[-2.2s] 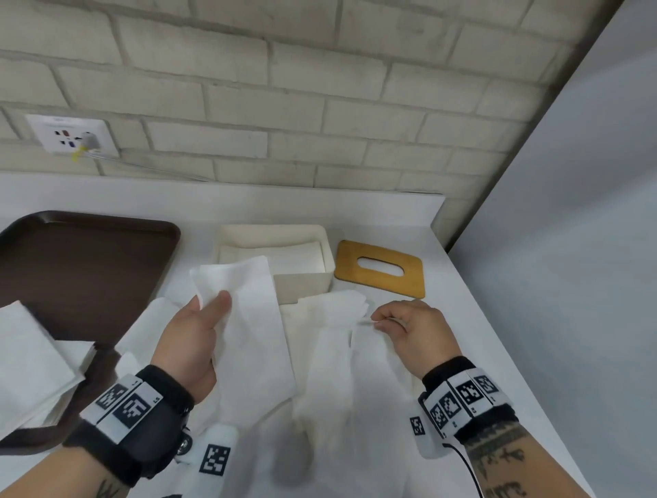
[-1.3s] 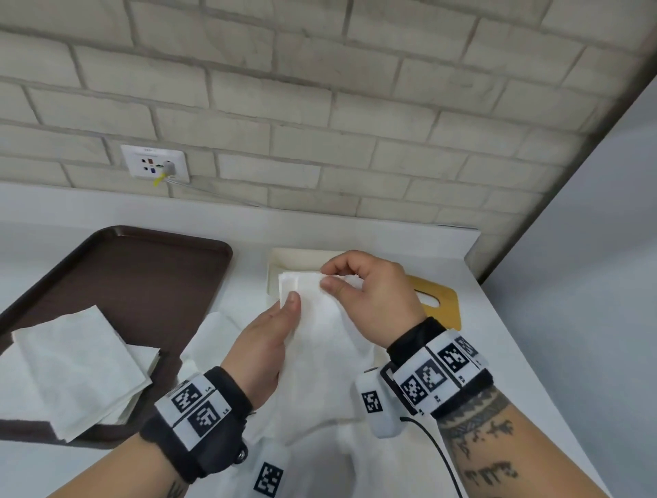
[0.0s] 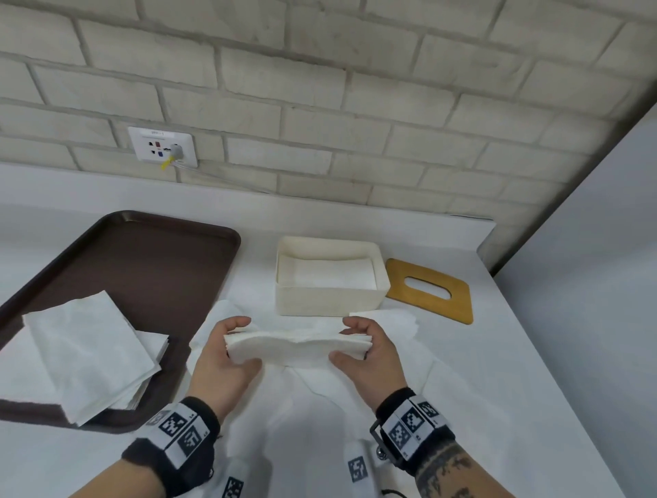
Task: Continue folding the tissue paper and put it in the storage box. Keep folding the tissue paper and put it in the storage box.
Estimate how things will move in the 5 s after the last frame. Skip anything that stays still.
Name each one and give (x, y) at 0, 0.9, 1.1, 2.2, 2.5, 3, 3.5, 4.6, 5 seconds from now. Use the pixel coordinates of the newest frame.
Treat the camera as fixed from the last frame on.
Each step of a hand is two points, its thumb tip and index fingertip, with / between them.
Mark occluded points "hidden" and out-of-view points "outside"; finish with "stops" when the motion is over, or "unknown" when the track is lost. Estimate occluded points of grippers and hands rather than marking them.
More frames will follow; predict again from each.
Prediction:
white tissue paper stack: (298, 347) (290, 354) (283, 353) (328, 265) (324, 277) (319, 278) (322, 270) stops
white tissue paper stack: (214, 327) (214, 327) (214, 327) (214, 327) (214, 327) (247, 323) (253, 319) (341, 419) (399, 417)
left hand: (256, 363)/(252, 323) (262, 346)/(265, 328) (261, 345)/(269, 341) (217, 348)/(219, 329) (211, 340)/(207, 322) (217, 322)/(216, 329) (240, 327)/(234, 319) (310, 347)/(329, 367) (352, 362)/(368, 373)
right hand: (332, 354)/(343, 323) (310, 346)/(311, 288) (294, 338)/(286, 306) (331, 233)/(329, 229) (326, 257)/(332, 259) (325, 277)/(333, 281) (316, 255)/(329, 287) (341, 390)/(342, 387) (381, 391)/(393, 403)

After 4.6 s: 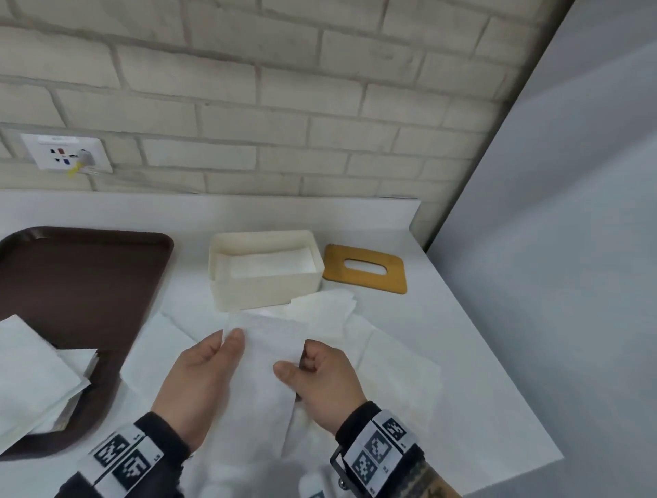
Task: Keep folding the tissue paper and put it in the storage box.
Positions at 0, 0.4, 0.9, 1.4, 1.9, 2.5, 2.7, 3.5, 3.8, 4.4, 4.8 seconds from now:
white tissue paper stack: (259, 382) (304, 373) (292, 383) (301, 386) (299, 386) (347, 371) (338, 377) (311, 336) (332, 340) (338, 369) (286, 348)
left hand: (240, 331)/(262, 346) (283, 339)/(302, 348) (272, 343)/(287, 347) (283, 342)/(295, 345) (280, 343)/(294, 345) (310, 313)/(325, 316) (311, 316)/(327, 321) (263, 302)/(284, 289) (283, 354)/(275, 329) (291, 361)/(292, 354) (267, 337)/(274, 329)
right hand: (276, 366)/(281, 365) (314, 361)/(331, 372) (391, 363)/(400, 350) (401, 354)/(402, 344) (405, 338)/(400, 341) (360, 295)/(351, 294) (338, 297)/(329, 295) (342, 367)/(342, 344) (376, 339)/(382, 332) (362, 362)/(373, 348) (298, 340)/(299, 336)

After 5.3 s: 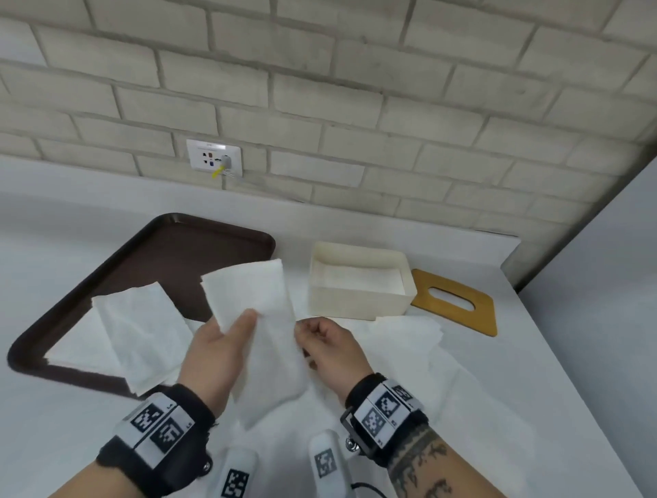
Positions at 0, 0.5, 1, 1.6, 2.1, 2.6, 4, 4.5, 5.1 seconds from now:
white tissue paper stack: (259, 337) (221, 336) (290, 343) (290, 349) (298, 357) (336, 348) (278, 352) (285, 355) (289, 356)
left hand: (250, 310)/(260, 313) (209, 308)/(218, 319) (284, 318)/(293, 321) (286, 328)/(296, 328) (288, 335)/(300, 330) (304, 314)/(327, 320) (262, 318)/(279, 329) (270, 321)/(284, 327) (274, 315)/(290, 322)
right hand: (295, 327)/(291, 332) (300, 357)/(307, 355) (407, 372)/(414, 378) (407, 370)/(416, 361) (426, 334)/(419, 320) (360, 330)/(354, 322) (393, 340)/(401, 345) (398, 332)/(404, 339) (430, 321)/(437, 330)

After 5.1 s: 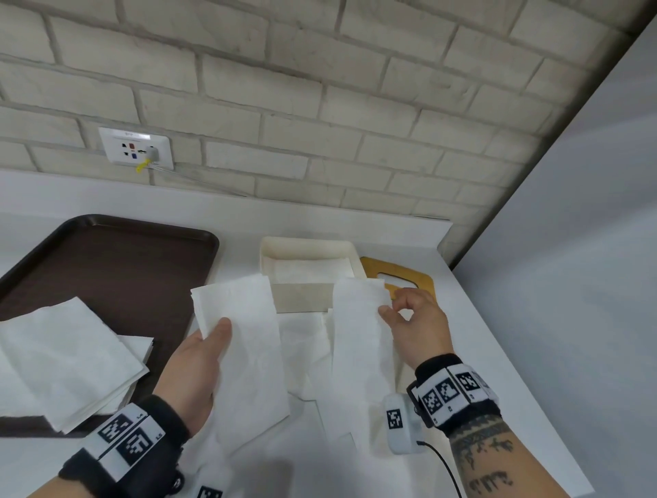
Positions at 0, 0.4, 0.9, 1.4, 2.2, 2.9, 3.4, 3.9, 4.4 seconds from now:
white tissue paper stack: (246, 359) (247, 351) (282, 353) (276, 364) (277, 355) (277, 355) (281, 353) (289, 350) (280, 356)
left hand: (225, 319)/(244, 325) (235, 314)/(251, 316) (266, 324)/(282, 321) (282, 342)/(292, 342) (255, 320)/(283, 326) (247, 311)/(282, 327) (251, 300)/(287, 320) (249, 309)/(284, 321) (247, 296)/(279, 316)
right hand: (382, 306)/(390, 314) (374, 287)/(367, 271) (311, 304)/(310, 310) (291, 319)/(288, 316) (297, 308)/(300, 302) (304, 306)/(301, 333) (306, 304)/(302, 323) (330, 297)/(333, 317) (305, 298)/(300, 304)

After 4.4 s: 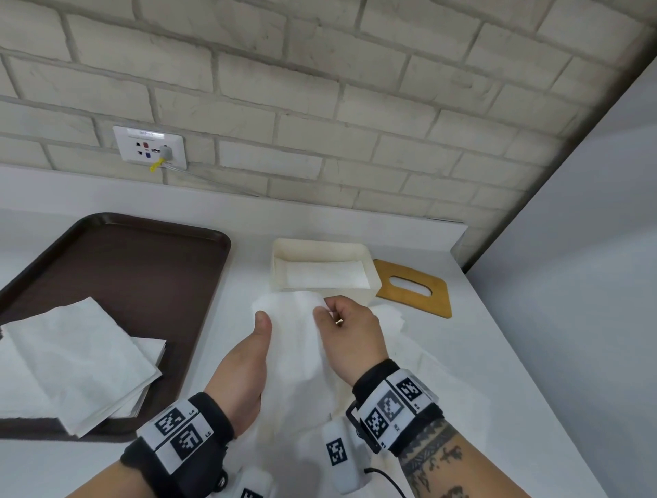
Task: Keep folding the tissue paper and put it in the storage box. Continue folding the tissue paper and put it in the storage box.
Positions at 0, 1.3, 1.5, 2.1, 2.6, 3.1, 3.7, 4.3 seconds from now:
white tissue paper stack: (295, 365) (296, 391) (297, 392) (323, 370) (375, 297) (310, 267) (320, 273) (330, 274)
white tissue paper stack: hidden hidden hidden hidden (348, 383) (348, 383) (342, 382) (324, 339)
left hand: (263, 304)/(293, 322) (253, 402)/(257, 366) (264, 404)/(263, 372) (304, 368)/(311, 368) (327, 359)/(331, 354) (328, 382)/(319, 384) (326, 377)/(314, 383) (304, 331)/(317, 330)
right hand: (320, 305)/(315, 311) (336, 410)/(338, 388) (334, 414)/(336, 385) (334, 365)/(328, 343) (385, 283)/(381, 279) (321, 258)/(316, 244) (346, 266)/(348, 268) (326, 271)/(329, 292)

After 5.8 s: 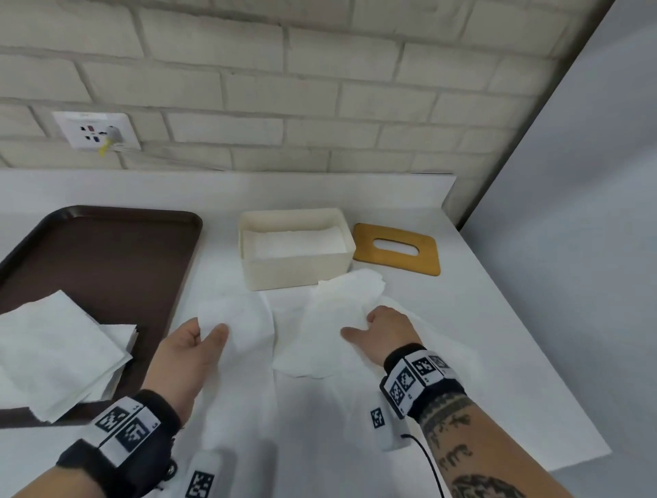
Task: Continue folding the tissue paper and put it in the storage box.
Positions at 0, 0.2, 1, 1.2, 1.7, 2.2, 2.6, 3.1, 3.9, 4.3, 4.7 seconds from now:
white tissue paper stack: (238, 365) (247, 361) (264, 348) (275, 346) (292, 316) (294, 264) (321, 323) (282, 297) (250, 380) (250, 364) (251, 366)
left hand: (225, 323)/(221, 338) (234, 321)/(229, 337) (247, 313)/(253, 318) (259, 314)/(266, 321) (272, 287)/(288, 303) (274, 249)/(295, 257) (313, 286)/(323, 274) (243, 273)/(255, 250) (199, 396)/(201, 373) (215, 394)/(202, 358) (221, 388)/(202, 352)
right hand: (346, 327)/(368, 319) (351, 319)/(358, 316) (426, 341)/(427, 345) (433, 337)/(433, 341) (429, 276)/(426, 273) (357, 251)/(333, 251) (308, 259)/(302, 244) (307, 351)/(307, 316) (291, 378)/(293, 367) (290, 376)/(292, 348) (290, 376)/(293, 344)

